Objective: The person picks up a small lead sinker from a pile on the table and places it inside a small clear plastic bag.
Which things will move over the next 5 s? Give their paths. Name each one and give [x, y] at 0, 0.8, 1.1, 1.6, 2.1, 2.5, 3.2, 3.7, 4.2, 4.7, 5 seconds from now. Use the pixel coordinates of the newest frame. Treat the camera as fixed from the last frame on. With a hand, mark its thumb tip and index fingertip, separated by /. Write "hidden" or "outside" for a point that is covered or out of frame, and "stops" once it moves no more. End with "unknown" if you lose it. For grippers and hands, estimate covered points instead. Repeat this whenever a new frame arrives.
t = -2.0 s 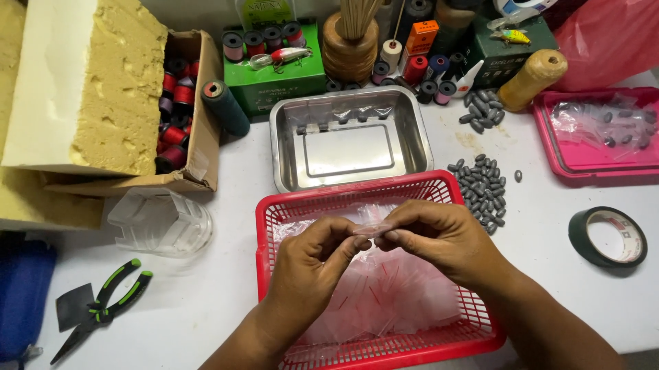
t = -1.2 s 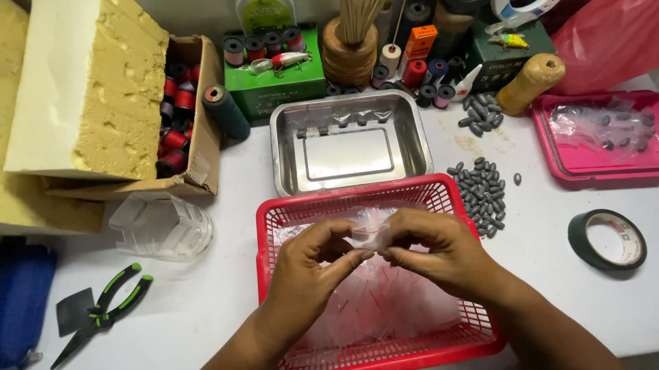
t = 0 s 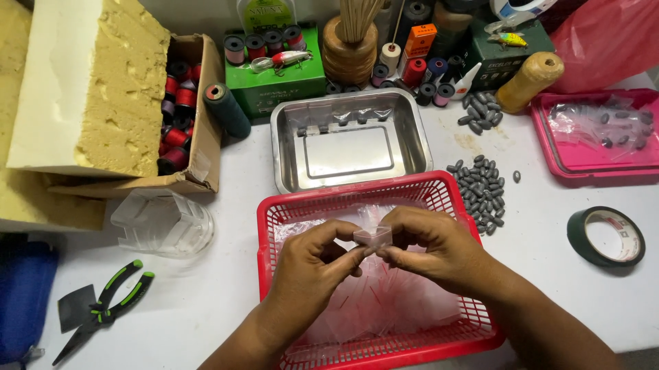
left hand: [372, 253]/[370, 242] [374, 254]/[374, 242] [377, 251]/[377, 238] [363, 243]/[366, 232] [365, 242]/[367, 232] [362, 241]/[364, 232] [365, 244]/[367, 234] [371, 247]/[369, 233] stops
right hand: [377, 253]/[370, 248] [378, 251]/[373, 251] [378, 247]/[369, 245] [385, 240]/[374, 238] stops

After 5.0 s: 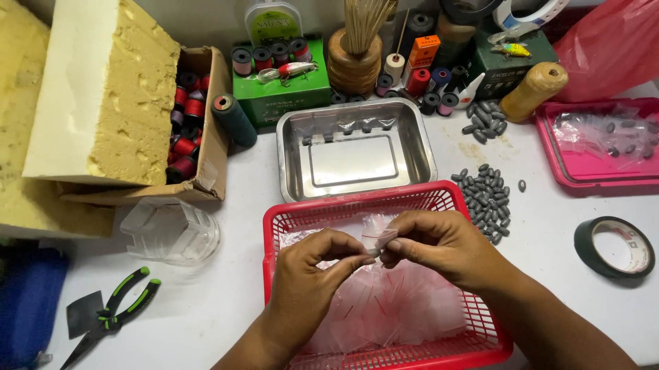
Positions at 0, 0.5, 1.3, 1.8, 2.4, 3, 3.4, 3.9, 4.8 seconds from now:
left hand: [373, 261]/[365, 255] [369, 254]/[370, 241] [369, 250]/[370, 240] [373, 256]/[379, 248] [373, 258]/[373, 252] [372, 255]/[376, 250] [373, 255]/[375, 246] [374, 257]/[380, 245] [367, 250]/[372, 243]
right hand: [391, 247]/[379, 243] [387, 241]/[375, 239] [383, 242]/[371, 238] [394, 250]/[383, 252] [389, 254]/[376, 254] [392, 249]/[378, 249] [383, 258]/[374, 245] stops

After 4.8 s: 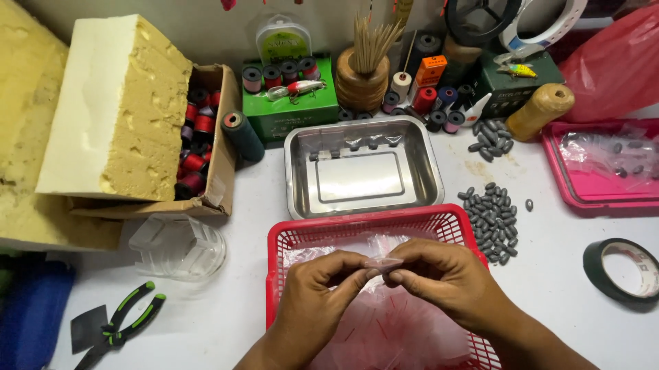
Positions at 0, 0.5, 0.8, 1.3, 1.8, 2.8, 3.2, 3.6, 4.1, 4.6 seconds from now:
small clear zip bag with a lead sinker: [383, 265] [382, 264] [382, 264] [379, 263] [382, 268] [382, 272] [382, 274] [384, 278] [385, 279] [382, 270]
left hand: [375, 271]/[380, 264] [375, 270]/[380, 263] [375, 270]/[385, 260] [381, 279]/[383, 265] [378, 271]/[384, 267] [375, 272]/[384, 270] [375, 274]/[385, 271] [380, 276]/[390, 276] [381, 279]/[391, 279] [371, 271]/[380, 267]
right hand: [393, 274]/[381, 265] [386, 276]/[376, 265] [386, 269]/[378, 269] [386, 265]/[374, 271] [392, 266]/[383, 269] [394, 267]/[386, 273] [395, 269]/[385, 274] [395, 272]/[387, 281] [392, 272]/[384, 281] [400, 265]/[391, 266]

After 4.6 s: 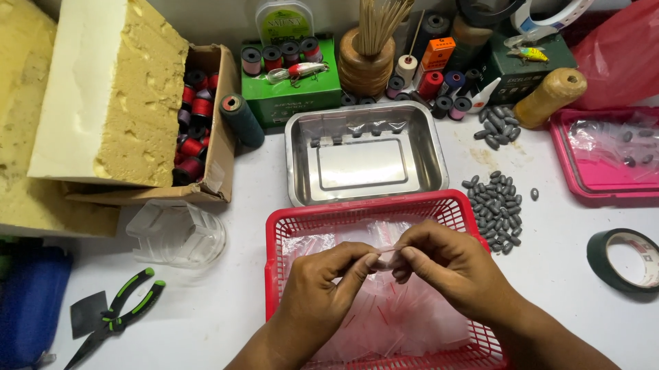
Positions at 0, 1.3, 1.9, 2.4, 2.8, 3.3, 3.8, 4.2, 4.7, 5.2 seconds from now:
left hand: [375, 260]/[384, 256] [379, 263]/[385, 251] [379, 262]/[384, 250] [381, 265]/[385, 261] [385, 271]/[387, 258] [385, 271]/[389, 265] [384, 272]/[386, 267] [383, 271]/[389, 265] [386, 273]/[391, 266] [386, 274]/[391, 271]
right hand: [404, 254]/[395, 256] [395, 261]/[382, 254] [400, 253]/[386, 244] [389, 264]/[381, 256] [385, 265]/[382, 264] [385, 270]/[384, 272] [390, 271]/[389, 278] [390, 270]/[389, 276] [390, 270]/[388, 277] [395, 270]/[393, 280]

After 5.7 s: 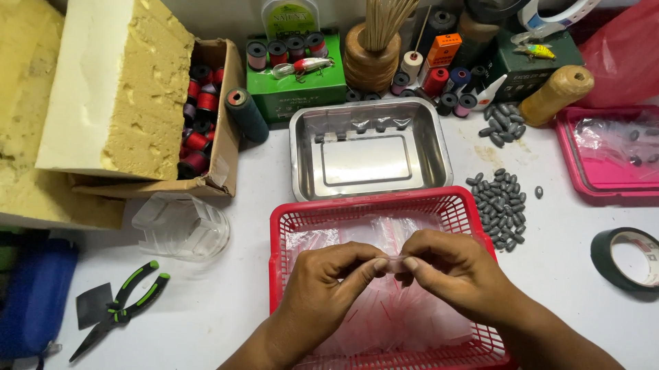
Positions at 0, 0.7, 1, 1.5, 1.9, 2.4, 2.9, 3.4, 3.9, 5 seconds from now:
small clear zip bag with a lead sinker: [395, 264] [394, 265] [391, 264] [393, 271] [391, 267] [395, 278] [383, 250] [388, 264] [393, 284] [399, 272]
left hand: [388, 265]/[396, 267] [389, 266]/[396, 265] [389, 268]/[393, 263] [389, 267]/[391, 266] [388, 269]/[393, 265] [390, 271]/[395, 273] [381, 262]/[387, 236] [385, 266]/[372, 239] [396, 290]/[383, 301] [397, 265]/[395, 278]
right hand: [406, 263]/[398, 272] [405, 264]/[399, 267] [391, 270]/[396, 272] [403, 264]/[395, 269] [391, 273]/[391, 269] [408, 270]/[403, 275] [380, 265]/[373, 253] [389, 259]/[378, 271] [394, 294]/[402, 301] [407, 264]/[410, 284]

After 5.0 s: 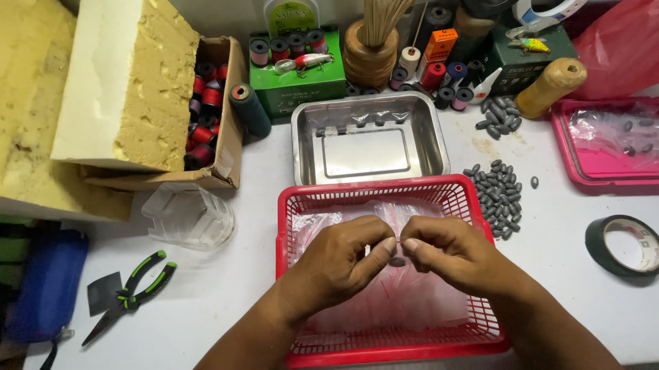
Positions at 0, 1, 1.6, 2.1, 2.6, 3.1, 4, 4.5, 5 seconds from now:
small clear zip bag with a lead sinker: [397, 253] [401, 255] [392, 239] [386, 220] [382, 209] [386, 213] [392, 227] [390, 224] [397, 224]
left hand: [395, 244]/[394, 258] [405, 242]/[405, 254] [394, 232]/[391, 234] [386, 214]/[384, 215] [385, 209]/[381, 210] [385, 202]/[390, 210] [394, 212]/[401, 226] [393, 212]/[396, 224] [395, 210]/[398, 220]
right hand: [405, 245]/[409, 265] [409, 244]/[409, 262] [399, 235]/[392, 239] [397, 210]/[383, 212] [390, 212]/[384, 218] [393, 204]/[384, 212] [401, 218]/[397, 234] [392, 219]/[388, 231] [405, 212]/[402, 228]

